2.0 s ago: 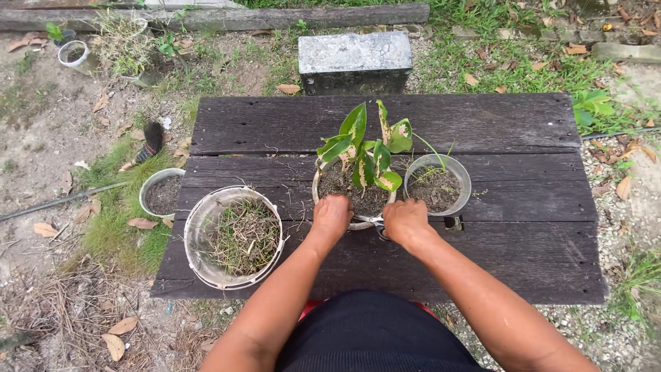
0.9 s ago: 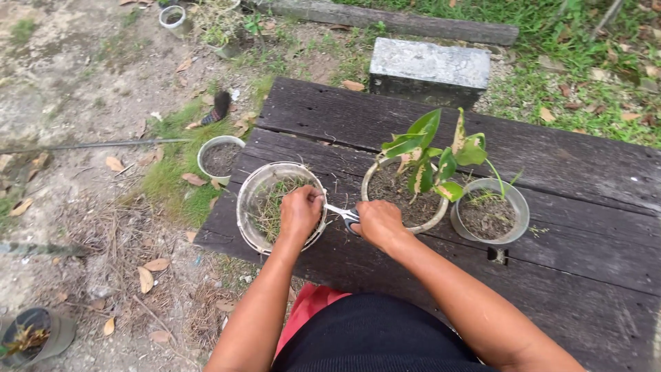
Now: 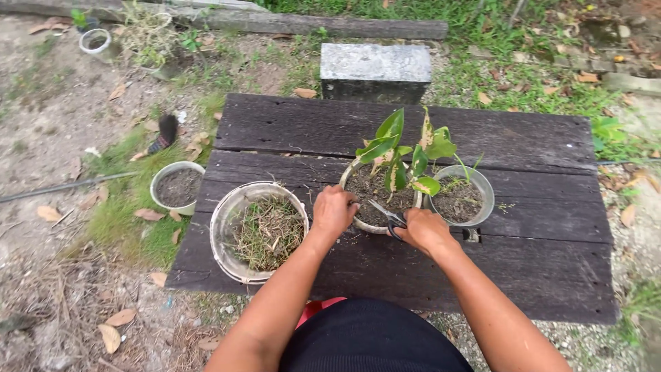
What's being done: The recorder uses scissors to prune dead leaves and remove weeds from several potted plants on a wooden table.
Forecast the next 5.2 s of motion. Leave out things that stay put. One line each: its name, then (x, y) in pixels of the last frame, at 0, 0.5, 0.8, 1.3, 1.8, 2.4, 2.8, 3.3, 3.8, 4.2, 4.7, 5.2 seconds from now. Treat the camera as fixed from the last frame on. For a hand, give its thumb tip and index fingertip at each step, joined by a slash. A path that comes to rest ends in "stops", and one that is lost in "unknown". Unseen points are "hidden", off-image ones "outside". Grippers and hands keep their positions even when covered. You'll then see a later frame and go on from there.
metal scissors with dark handles: (390, 216) (404, 217) (393, 214) (396, 214) (400, 217) (400, 218) (403, 216) (399, 214) (402, 218) (403, 218) (400, 218) (393, 211)
left hand: (356, 205)/(355, 197) (362, 200)/(361, 197) (360, 197)/(361, 194) (366, 198)/(369, 193) (370, 191)/(371, 188) (373, 194)/(371, 189) (373, 200)/(369, 191) (378, 200)/(378, 190) (381, 198)/(371, 194) (379, 199)/(371, 187) (375, 197)/(373, 187) (371, 201)/(368, 195)
right hand: (394, 232)/(410, 224) (408, 234)/(427, 224) (396, 229)/(412, 217) (401, 228)/(417, 217) (405, 231)/(420, 219) (406, 231)/(421, 220) (408, 231)/(423, 220) (403, 228)/(420, 217) (406, 233)/(422, 220) (406, 233)/(422, 222) (406, 232)/(420, 221) (397, 223)/(408, 207)

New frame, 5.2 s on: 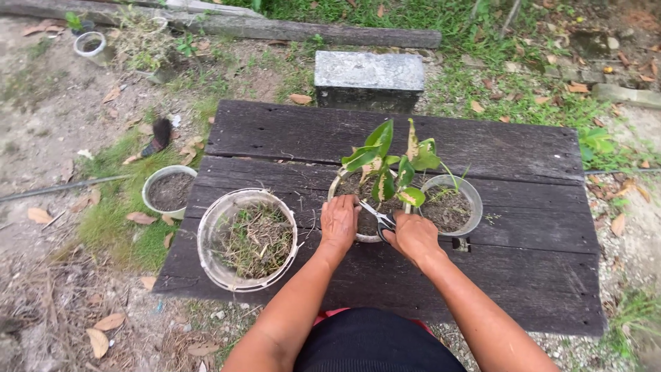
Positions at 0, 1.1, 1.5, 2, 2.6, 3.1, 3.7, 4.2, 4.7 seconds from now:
metal scissors with dark handles: (380, 218) (352, 222) (378, 225) (380, 236) (375, 242) (390, 237) (392, 225) (396, 227) (402, 228)
left hand: (359, 207)/(356, 202) (330, 210)/(330, 201) (342, 228)/(341, 216) (355, 227)/(351, 218) (349, 218)/(346, 214) (353, 216)/(352, 211) (358, 221)/(359, 212) (367, 218)/(364, 212) (366, 223)/(364, 220)
right hand: (383, 231)/(395, 215) (356, 237)/(366, 230) (382, 238)/(395, 230) (385, 249)/(398, 238) (386, 245)/(393, 234) (390, 246)/(405, 234) (392, 240)/(408, 232) (398, 242)/(414, 233) (409, 244)/(422, 234)

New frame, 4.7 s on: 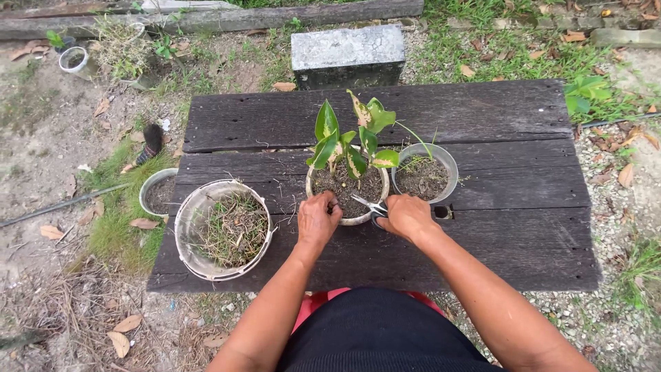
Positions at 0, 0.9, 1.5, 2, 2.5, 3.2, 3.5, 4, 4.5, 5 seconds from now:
metal scissors with dark handles: (373, 208) (379, 209) (286, 220) (279, 217) (338, 219) (356, 210) (361, 208) (348, 211) (359, 215) (362, 212)
left hand: (335, 206)/(333, 204) (348, 199)/(346, 198) (257, 215)/(254, 215) (244, 213)/(241, 209) (315, 214)/(316, 202) (351, 223)/(349, 214) (355, 217)/(352, 212) (332, 223)/(323, 210) (330, 209)/(328, 197) (327, 185)/(332, 179)
right hand: (380, 223)/(394, 212) (385, 220)/(396, 209) (295, 234)/(307, 223) (286, 232)/(298, 223) (340, 235)/(355, 229) (358, 224)/(371, 211) (366, 222)/(378, 209) (348, 226)/(369, 216) (358, 228)/(379, 213) (361, 223)/(382, 212)

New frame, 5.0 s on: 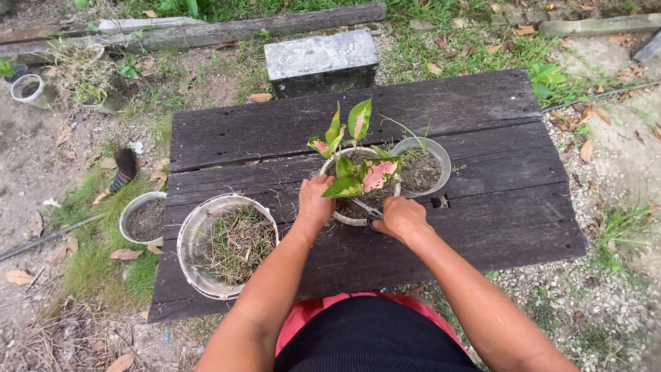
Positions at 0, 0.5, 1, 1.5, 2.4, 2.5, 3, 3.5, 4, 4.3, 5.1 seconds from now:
metal scissors with dark handles: (372, 213) (372, 211) (369, 211) (383, 216) (386, 220) (380, 213) (351, 218) (279, 240) (290, 240) (345, 220) (371, 201)
left hand: (332, 191)/(337, 184) (331, 189)/(334, 184) (333, 191)/(338, 184) (353, 204)/(357, 196) (348, 201)/(351, 194) (345, 201)/(348, 193) (327, 205)/(326, 201) (248, 232)/(248, 232) (260, 229)/(252, 231) (306, 215)/(304, 212) (341, 223)/(337, 211)
right hand: (373, 224)/(391, 211) (373, 224)/(391, 213) (371, 223)/(385, 211) (386, 224)/(398, 206) (390, 229)/(403, 211) (387, 228)/(401, 212) (355, 231)/(373, 217) (289, 254)/(303, 247) (297, 257)/(312, 247) (346, 236)/(362, 233) (373, 213)/(387, 206)

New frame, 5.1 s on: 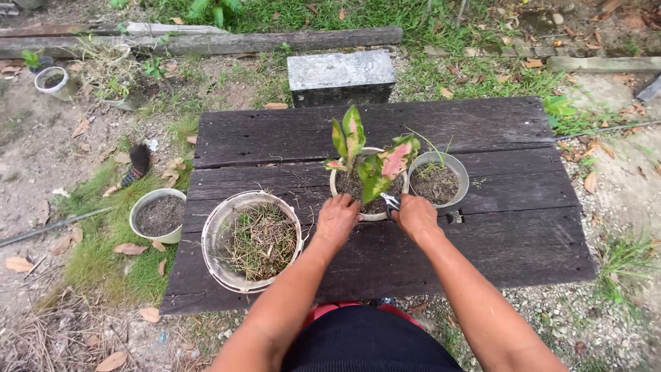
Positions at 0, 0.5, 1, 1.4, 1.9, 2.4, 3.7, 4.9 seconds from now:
metal scissors with dark handles: (390, 202) (388, 209) (372, 208) (374, 210) (376, 210) (387, 208) (399, 201) (365, 216)
left hand: (362, 221)/(358, 209) (345, 195)/(344, 192) (341, 195)/(343, 196) (340, 198)/(345, 194) (340, 195)/(342, 188) (362, 199)/(357, 194) (372, 198)/(370, 194) (345, 195)/(340, 193)
right hand: (392, 213)/(405, 207) (396, 212)/(403, 201) (381, 217)/(387, 204) (381, 214)/(386, 202) (378, 214)/(387, 203) (390, 216)/(399, 203) (402, 210)/(411, 199) (364, 228)/(379, 222)

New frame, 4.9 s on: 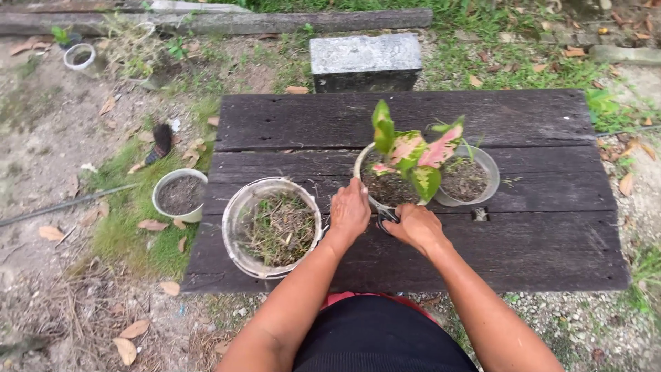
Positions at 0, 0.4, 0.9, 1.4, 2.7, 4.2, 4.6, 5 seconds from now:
metal scissors with dark handles: (384, 213) (318, 227) (318, 233) (391, 218) (417, 207) (432, 196) (426, 197) (401, 206)
left hand: (365, 190)/(360, 188) (289, 205)/(286, 211) (291, 219)/(287, 212) (356, 204)/(356, 198) (365, 174)/(365, 170) (395, 188)/(393, 184) (388, 191)/(388, 184) (380, 193)/(378, 191)
right hand: (383, 225)/(399, 219) (324, 242)/(339, 234) (324, 249)/(337, 239) (391, 230)/(407, 226) (418, 220)/(430, 212) (437, 213)/(449, 208) (430, 212)/(443, 203) (405, 219)/(417, 207)

